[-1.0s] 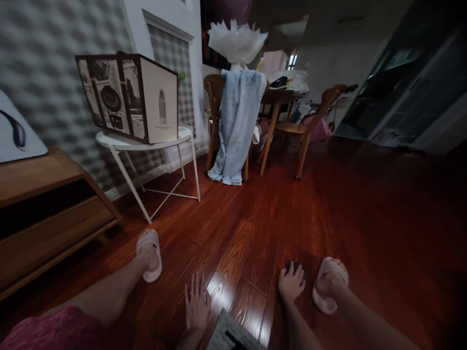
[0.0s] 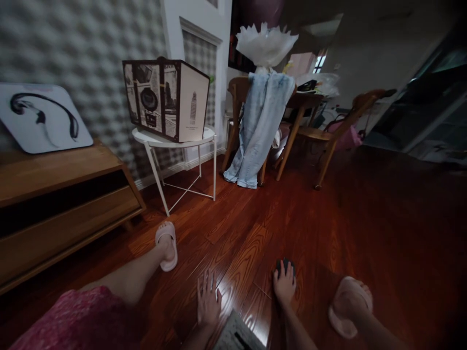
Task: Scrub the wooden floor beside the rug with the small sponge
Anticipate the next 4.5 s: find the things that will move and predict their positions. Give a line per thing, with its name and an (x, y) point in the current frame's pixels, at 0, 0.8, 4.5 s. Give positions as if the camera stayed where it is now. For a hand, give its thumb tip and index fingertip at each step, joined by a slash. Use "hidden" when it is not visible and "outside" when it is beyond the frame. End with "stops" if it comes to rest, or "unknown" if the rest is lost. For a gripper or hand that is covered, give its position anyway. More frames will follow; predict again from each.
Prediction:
small dark teal sponge: (285, 269) (247, 262) (257, 266)
left hand: (215, 289)/(214, 270) (213, 288)/(214, 270) (236, 252)/(237, 235)
right hand: (277, 270)/(281, 261) (236, 269)/(238, 255) outside/(345, 343)

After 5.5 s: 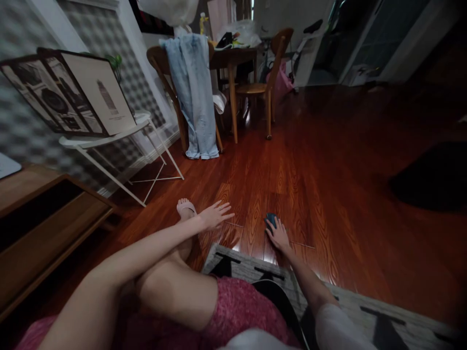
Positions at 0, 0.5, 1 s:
small dark teal sponge: (271, 223) (263, 238) (262, 238)
left hand: (221, 227)/(233, 217) (219, 263)/(237, 254) (204, 254)/(220, 250)
right hand: (266, 229)/(266, 221) (264, 246)/(262, 235) (259, 246)/(258, 235)

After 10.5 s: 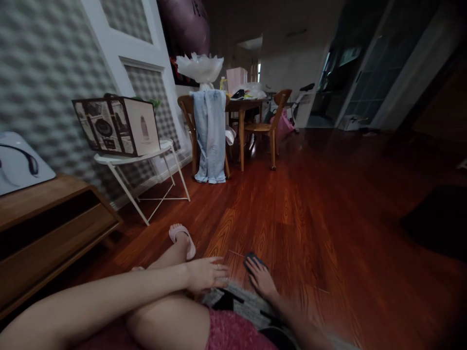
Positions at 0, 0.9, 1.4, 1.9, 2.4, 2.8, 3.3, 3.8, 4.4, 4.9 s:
small dark teal sponge: (254, 262) (253, 266) (361, 317) (257, 271) (365, 321) (256, 272) (365, 313) (252, 268) (376, 328) (254, 264)
left hand: (211, 293)/(226, 288) (236, 303)/(248, 314) (234, 310)/(249, 310) (242, 293)/(254, 294) (231, 298)/(245, 294) (234, 295)/(247, 290) (218, 283)/(232, 274) (238, 279)/(249, 274) (231, 283)/(240, 284) (222, 287)/(235, 283)
right hand: (249, 274)/(243, 263) (246, 280)/(241, 266) (341, 304)/(353, 297) (247, 286)/(241, 273) (344, 308)/(355, 299) (249, 287)/(243, 274) (351, 309)/(353, 297) (241, 280)/(237, 267) (354, 316)/(364, 306) (246, 276)/(245, 262)

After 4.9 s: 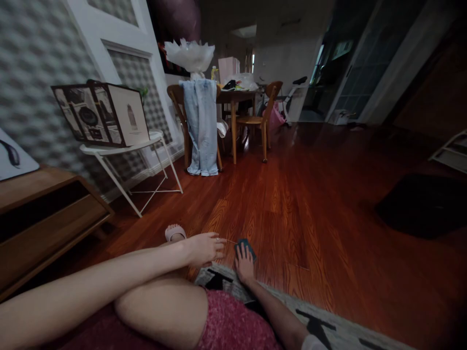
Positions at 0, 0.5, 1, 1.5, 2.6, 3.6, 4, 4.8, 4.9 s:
small dark teal sponge: (244, 249) (315, 269) (278, 262) (281, 259) (297, 261) (233, 247) (306, 263) (253, 253) (253, 256)
left hand: (212, 265)/(224, 261) (211, 266)/(223, 262) (213, 261)/(231, 259) (219, 257)/(234, 255) (219, 255)/(236, 254) (217, 262)/(233, 256) (217, 263)/(233, 260) (218, 255)/(234, 254) (220, 255)/(235, 252)
right hand: (237, 259)/(236, 247) (306, 272)/(306, 262) (263, 259)/(268, 249) (275, 270)/(271, 259) (291, 271)/(287, 260) (225, 258)/(222, 247) (299, 270)/(296, 259) (245, 268)/(242, 255) (249, 269)/(245, 257)

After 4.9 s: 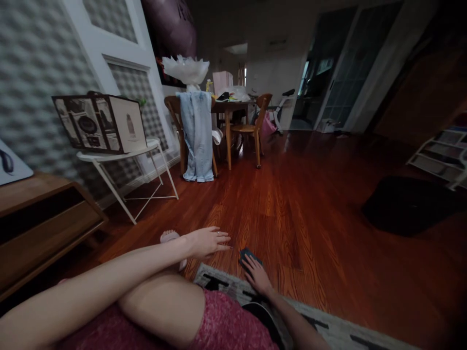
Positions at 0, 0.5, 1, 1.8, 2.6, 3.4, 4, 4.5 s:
small dark teal sponge: (249, 259) (342, 285) (233, 248) (347, 302) (265, 258) (268, 260) (293, 255) (311, 282)
right hand: (245, 273)/(241, 261) (326, 278)/(332, 271) (226, 258)/(224, 248) (329, 289)/(339, 284) (262, 272)/(257, 261) (258, 264)/(259, 251) (286, 261)/(285, 253) (295, 275)/(304, 267)

